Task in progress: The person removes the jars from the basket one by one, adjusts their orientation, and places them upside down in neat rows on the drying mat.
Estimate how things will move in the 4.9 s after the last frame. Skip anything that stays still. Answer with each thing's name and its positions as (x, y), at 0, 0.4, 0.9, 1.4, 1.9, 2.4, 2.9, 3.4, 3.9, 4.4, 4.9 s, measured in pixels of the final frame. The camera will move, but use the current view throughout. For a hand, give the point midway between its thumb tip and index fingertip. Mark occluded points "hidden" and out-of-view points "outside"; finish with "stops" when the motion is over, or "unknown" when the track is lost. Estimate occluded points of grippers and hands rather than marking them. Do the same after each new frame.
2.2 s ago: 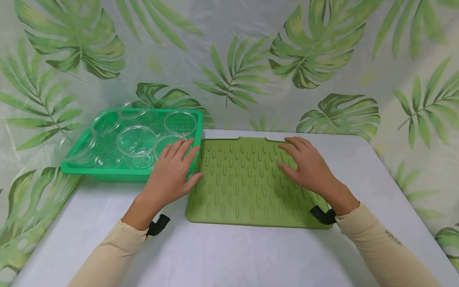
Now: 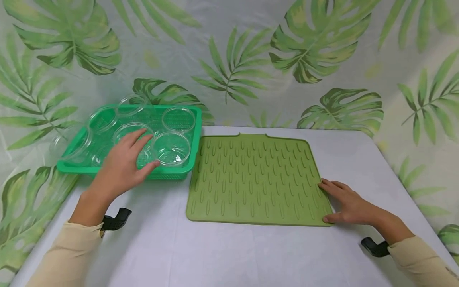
clear plastic jar: (171, 151) (171, 151) (171, 151) (172, 149) (169, 145) (171, 139) (173, 145) (168, 131) (169, 124) (187, 117) (226, 118)
left hand: (161, 150) (162, 147) (169, 148) (172, 148) (170, 140) (172, 132) (175, 143) (170, 125) (172, 114) (193, 104) (231, 109)

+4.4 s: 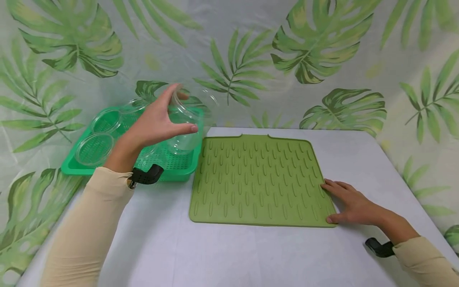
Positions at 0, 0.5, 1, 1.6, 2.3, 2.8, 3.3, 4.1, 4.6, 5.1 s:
clear plastic jar: (191, 119) (229, 119) (243, 145) (241, 149) (239, 150) stops
left hand: (195, 105) (233, 110) (254, 134) (250, 142) (248, 144) (245, 146) (247, 146) (247, 149) (247, 149) (243, 152)
right hand: (325, 201) (325, 201) (326, 201) (325, 201) (326, 201) (322, 174) (281, 145) (249, 141) (247, 143) (253, 142)

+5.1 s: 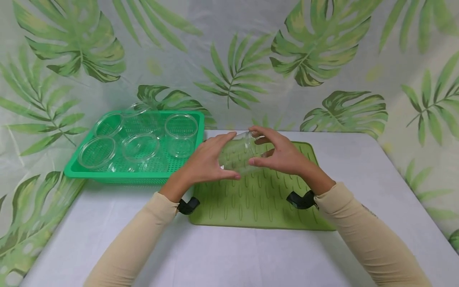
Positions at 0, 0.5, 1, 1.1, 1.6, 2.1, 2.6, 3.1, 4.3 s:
clear plastic jar: (237, 153) (239, 151) (240, 148) (239, 148) (242, 150) (242, 155) (241, 154) (240, 150) (229, 137)
left hand: (242, 154) (236, 149) (230, 150) (229, 150) (229, 148) (236, 145) (235, 144) (236, 138) (231, 123)
right hand: (252, 144) (256, 141) (263, 134) (262, 134) (262, 143) (257, 158) (257, 156) (256, 156) (326, 209)

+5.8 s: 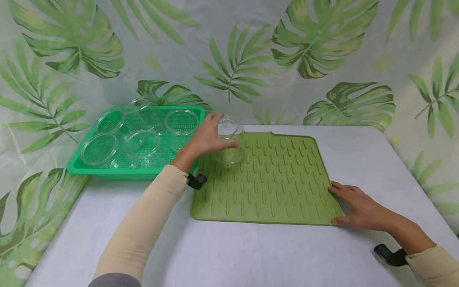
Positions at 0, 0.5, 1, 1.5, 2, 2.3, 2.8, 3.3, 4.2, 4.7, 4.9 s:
clear plastic jar: (228, 141) (226, 141) (227, 139) (245, 134) (269, 129) (285, 130) (303, 138) (305, 142) stops
left hand: (234, 128) (231, 128) (233, 127) (250, 121) (275, 117) (292, 118) (310, 128) (309, 131) stops

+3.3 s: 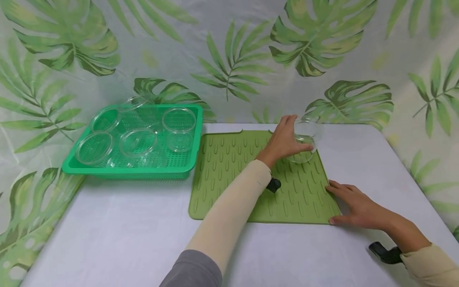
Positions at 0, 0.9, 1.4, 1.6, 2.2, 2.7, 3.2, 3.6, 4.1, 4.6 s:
left hand: (308, 130) (306, 130) (304, 129) (306, 130) (306, 131) (300, 126) (240, 130) (196, 124) (176, 116) (179, 120)

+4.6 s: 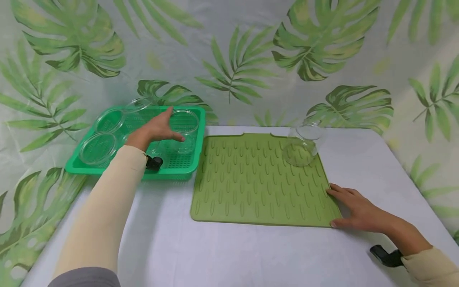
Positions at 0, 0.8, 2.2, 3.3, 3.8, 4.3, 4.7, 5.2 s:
clear plastic jar: (183, 132) (182, 129) (198, 108) (233, 167) (236, 168) (239, 170) (243, 170) (244, 169)
left hand: (182, 122) (183, 119) (197, 97) (238, 156) (242, 158) (247, 163) (253, 163) (255, 164)
right hand: (329, 206) (329, 206) (328, 206) (328, 205) (328, 205) (317, 188) (289, 166) (264, 158)

